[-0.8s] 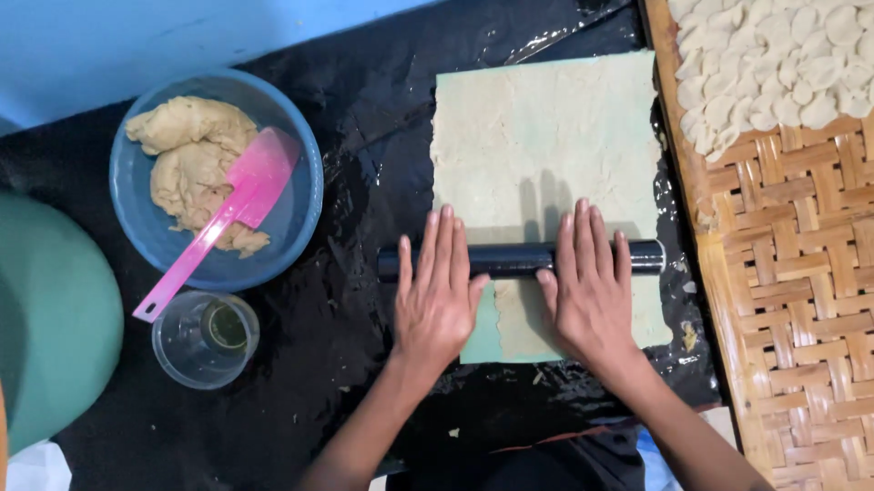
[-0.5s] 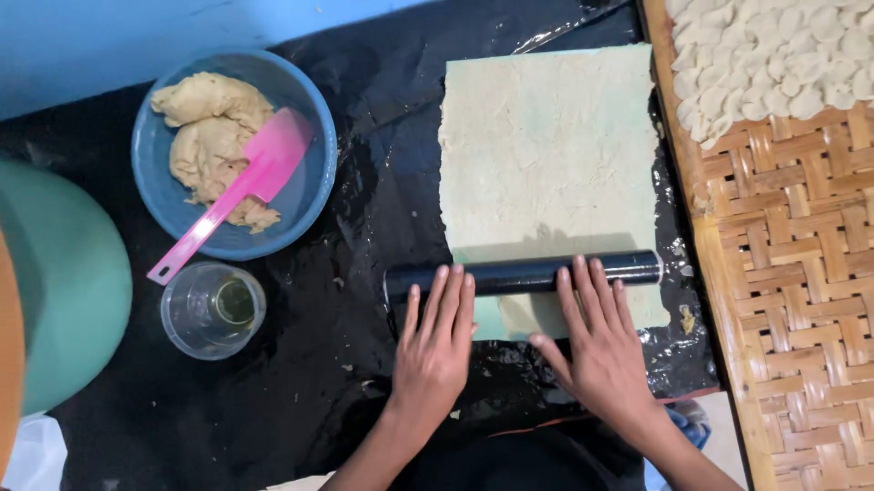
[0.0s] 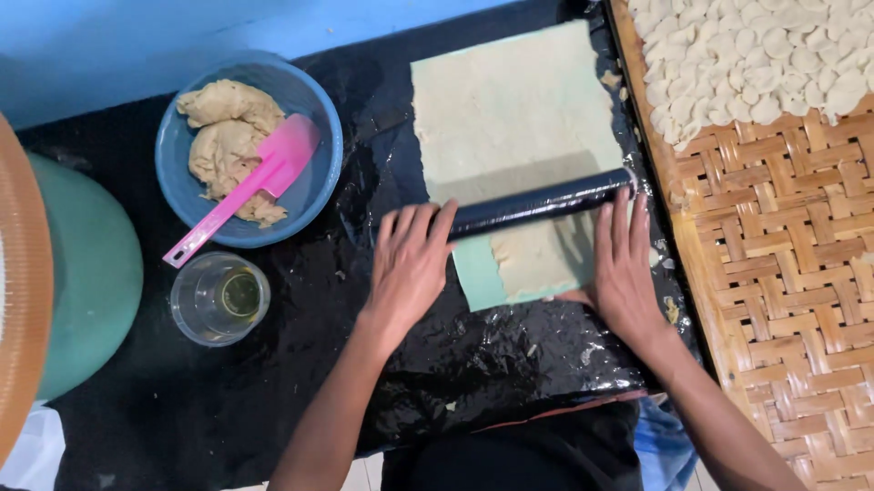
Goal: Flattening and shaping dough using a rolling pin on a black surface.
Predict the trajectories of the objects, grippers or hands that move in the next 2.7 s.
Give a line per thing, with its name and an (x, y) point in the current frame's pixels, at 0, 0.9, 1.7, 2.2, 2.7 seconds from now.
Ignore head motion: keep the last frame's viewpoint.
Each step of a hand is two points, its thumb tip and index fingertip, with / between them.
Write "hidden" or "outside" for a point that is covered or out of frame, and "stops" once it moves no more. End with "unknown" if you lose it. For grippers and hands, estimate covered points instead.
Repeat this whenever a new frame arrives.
black rolling pin: (512, 211) (499, 268) (444, 269) (453, 284) (442, 261)
green mat covered with flattened dough: (526, 166) (511, 163) (500, 186) (480, 172) (493, 164)
left hand: (450, 248)/(449, 203) (483, 288)/(472, 234) (428, 326)/(397, 294) (448, 323)/(418, 293) (425, 284)/(380, 249)
right hand: (552, 298)/(610, 204) (553, 272)/(578, 224) (561, 324)/(550, 307) (476, 294)/(471, 267) (426, 238)/(416, 190)

